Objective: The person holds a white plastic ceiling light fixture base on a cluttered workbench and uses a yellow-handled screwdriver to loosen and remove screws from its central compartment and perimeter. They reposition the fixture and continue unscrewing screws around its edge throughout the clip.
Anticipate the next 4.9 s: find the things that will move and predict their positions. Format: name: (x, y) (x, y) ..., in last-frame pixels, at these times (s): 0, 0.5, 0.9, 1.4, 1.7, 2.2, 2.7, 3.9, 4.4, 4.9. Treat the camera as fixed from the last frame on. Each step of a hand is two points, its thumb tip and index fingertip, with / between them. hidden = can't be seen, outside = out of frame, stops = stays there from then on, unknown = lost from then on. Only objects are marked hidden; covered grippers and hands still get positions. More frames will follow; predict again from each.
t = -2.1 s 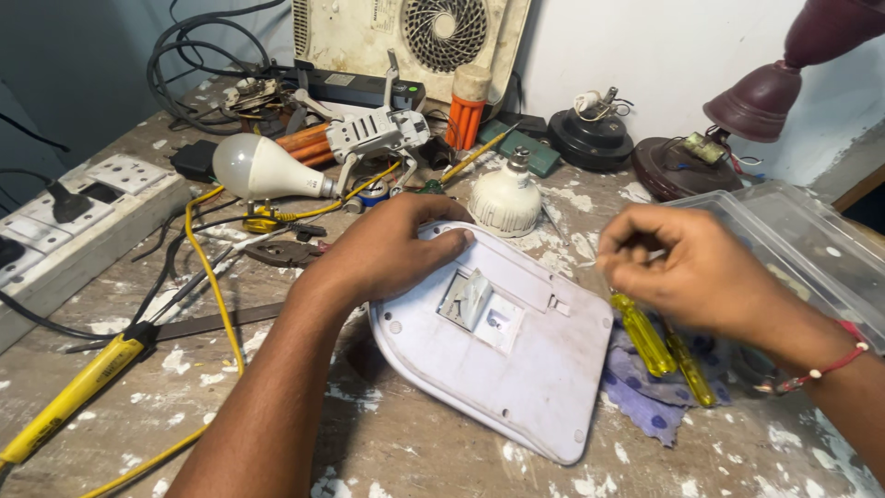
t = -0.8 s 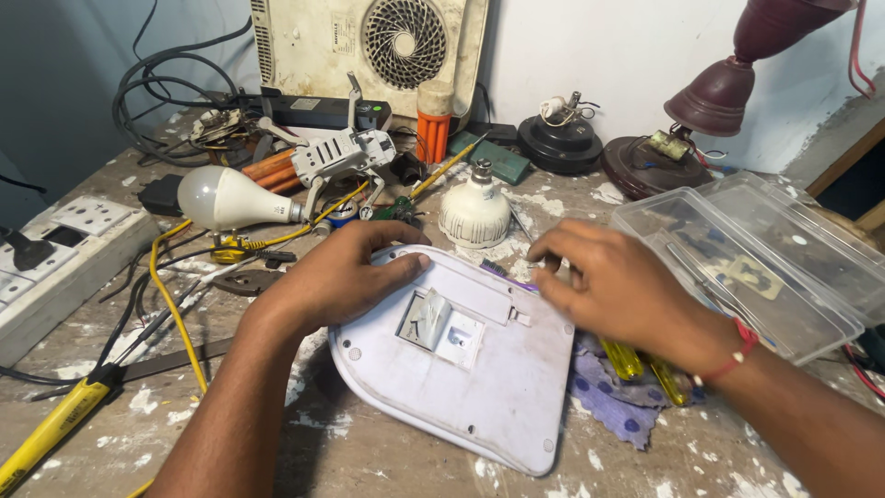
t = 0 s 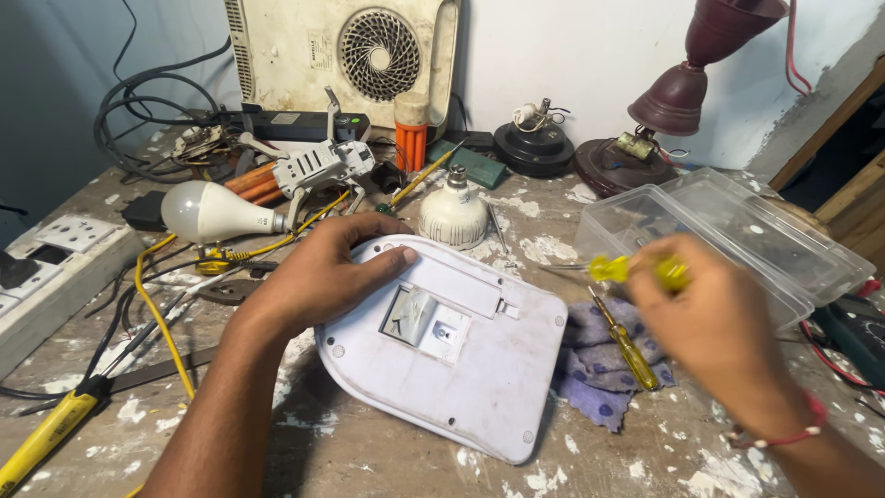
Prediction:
large yellow-handled screwdriver: (622, 270) (557, 268) (543, 275) (519, 276) (530, 273) (530, 283) (520, 292) (515, 285) (511, 276) (515, 283)
left hand: (413, 259)/(409, 242) (414, 263)/(409, 250) (413, 265)/(406, 252) (411, 261)/(401, 245) (410, 260)/(400, 240) (408, 261)/(400, 245) (406, 263)/(394, 244) (403, 268)/(394, 253) stops
right hand: (628, 268)/(638, 260) (590, 243)/(587, 241) (576, 281)/(562, 252) (563, 282)/(522, 227) (537, 256)/(536, 217) (538, 278)/(541, 215) (537, 285)/(543, 232) (530, 262)/(543, 221) (522, 249)/(534, 206) (522, 268)/(535, 208)

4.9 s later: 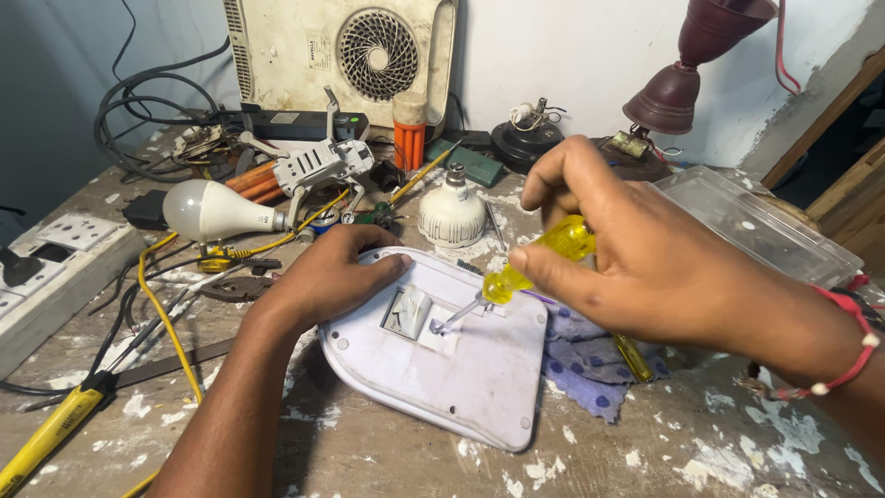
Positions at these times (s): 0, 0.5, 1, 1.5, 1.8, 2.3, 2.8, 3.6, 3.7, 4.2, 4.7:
large yellow-handled screwdriver: (514, 275) (511, 272) (517, 278) (520, 270) (525, 278) (516, 269) (519, 276) (519, 270) (522, 274) (645, 196) (579, 285)
right hand: (520, 264)/(532, 205) (515, 258)/(528, 197) (509, 285)/(514, 214) (512, 271)/(525, 198) (494, 244)/(519, 176) (503, 266)/(528, 189) (537, 252)/(552, 207) (525, 247)/(547, 206) (527, 252)/(550, 218) (680, 189)/(667, 183) (580, 304)/(587, 282)

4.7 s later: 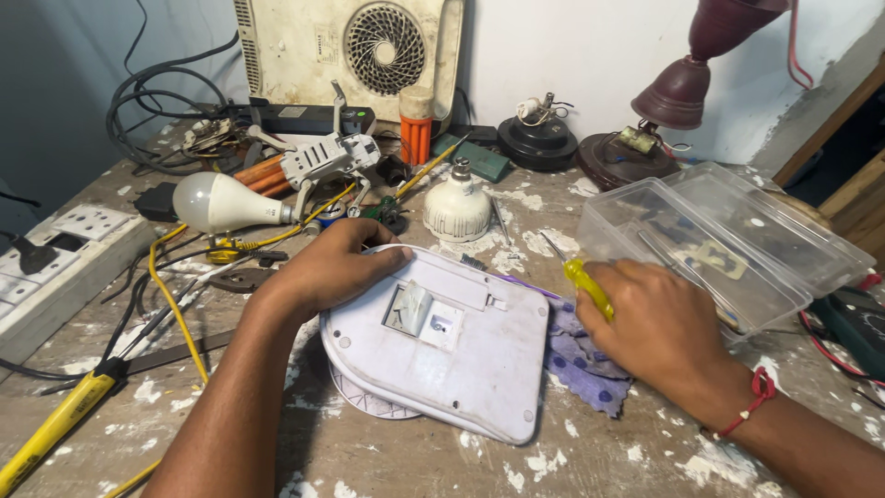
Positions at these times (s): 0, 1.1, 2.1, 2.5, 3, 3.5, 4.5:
white plastic fixture base: (437, 342) (455, 352) (451, 355) (451, 352) (440, 347) (440, 359) (438, 361)
large yellow-handled screwdriver: (584, 281) hidden (592, 346) (592, 346) (639, 212) (529, 233) (511, 248)
left hand: (409, 257)/(395, 249) (420, 258)/(405, 248) (421, 260)/(410, 264) (418, 262)/(402, 271) (410, 263)/(398, 269) (406, 272)/(395, 278) (405, 273)/(394, 279)
right hand: (584, 300)/(592, 278) (476, 334)/(480, 324) (465, 338)/(465, 319) (579, 318)/(635, 318) (662, 185)/(671, 187) (564, 187)/(564, 192) (528, 234)/(513, 202)

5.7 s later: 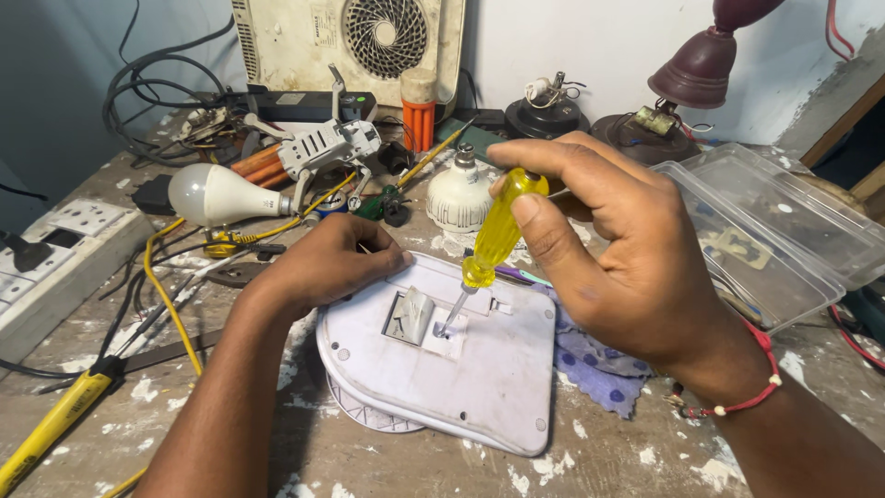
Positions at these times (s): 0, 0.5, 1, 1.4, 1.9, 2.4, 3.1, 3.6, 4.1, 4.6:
large yellow-handled screwdriver: (492, 242) (513, 237) (503, 231) stops
right hand: (518, 201)/(504, 159) (513, 207)/(494, 150) (516, 199)/(493, 142) (505, 200)/(488, 134) (515, 200)/(502, 143) (503, 210)/(488, 144) (495, 212)/(482, 148) (523, 207)/(498, 150) (511, 209)/(496, 146) (511, 208)/(497, 147)

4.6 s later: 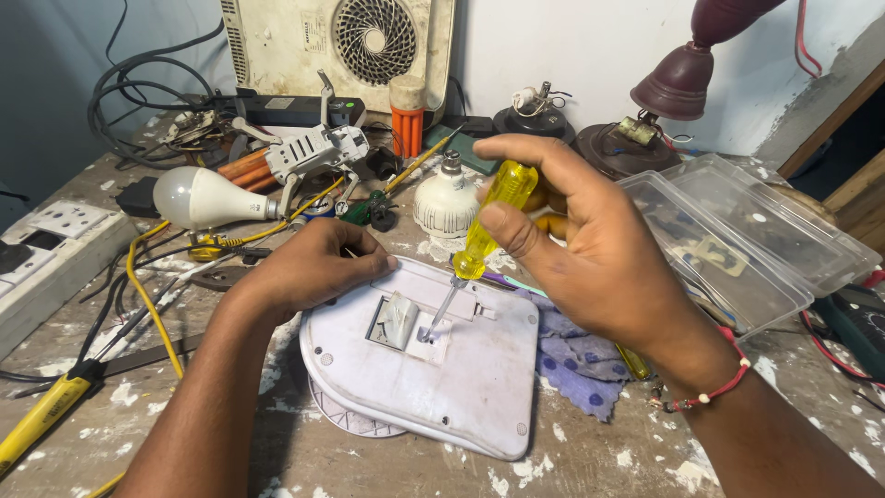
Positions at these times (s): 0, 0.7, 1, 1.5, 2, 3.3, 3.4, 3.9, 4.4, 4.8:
white plastic fixture base: (422, 356) (426, 354) (428, 355) (439, 364) (442, 367) (445, 369) (446, 370) (447, 357) (462, 342) (485, 323)
large yellow-handled screwdriver: (481, 238) (600, 235) (569, 279) (538, 297) stops
left hand: (392, 268)/(381, 275) (397, 267)/(385, 276) (398, 270)/(388, 276) (404, 271)/(395, 277) (408, 273)/(398, 279) (408, 280)/(395, 287) (408, 280)/(393, 284) (417, 272)/(399, 280) (420, 263)/(402, 270) (416, 258)/(405, 263)
right hand: (494, 215)/(482, 155) (592, 237)/(617, 218) (559, 300)/(572, 270) (450, 351)/(447, 339) (460, 343)/(464, 332) (538, 256)/(547, 246) (529, 259)/(542, 255) (492, 476)/(486, 319) (556, 328)/(560, 312) (581, 305)/(561, 295)

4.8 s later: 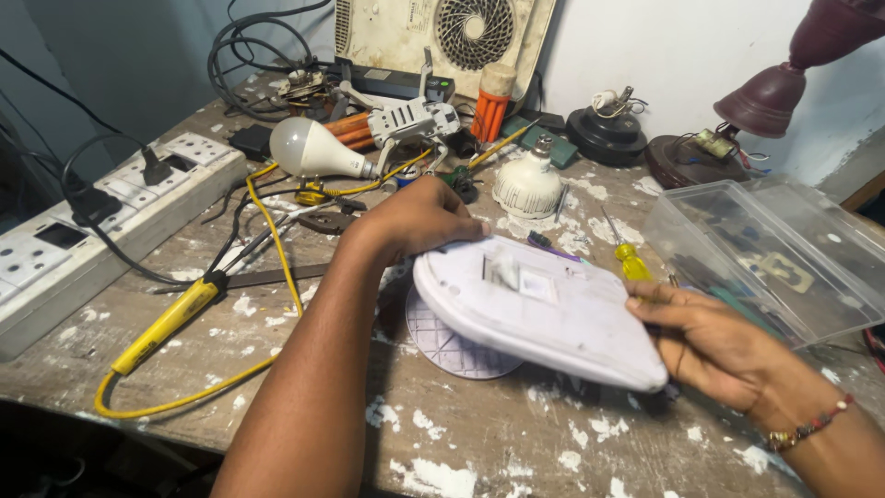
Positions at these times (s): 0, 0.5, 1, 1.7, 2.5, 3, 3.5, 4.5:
white plastic fixture base: (539, 307) (568, 267) (572, 252) (567, 225) (544, 286) (496, 323) (474, 330) (473, 336)
large yellow-handled screwdriver: (631, 263) (631, 263) (631, 263) (631, 263) (631, 263) (631, 263) (631, 263) (648, 254)
left hand: (484, 235)/(469, 240) (475, 190)/(462, 213) (466, 168)/(469, 211) (454, 160)/(462, 224) (468, 210)/(464, 227) (436, 273)/(435, 251) (428, 274)/(415, 259) (451, 262)/(426, 264)
right hand: (637, 302)/(614, 292) (632, 266)/(604, 262) (644, 252)/(620, 259) (654, 241)/(632, 252) (628, 268)/(604, 254) (583, 298)/(577, 265) (557, 305)/(568, 276) (616, 286)/(644, 280)

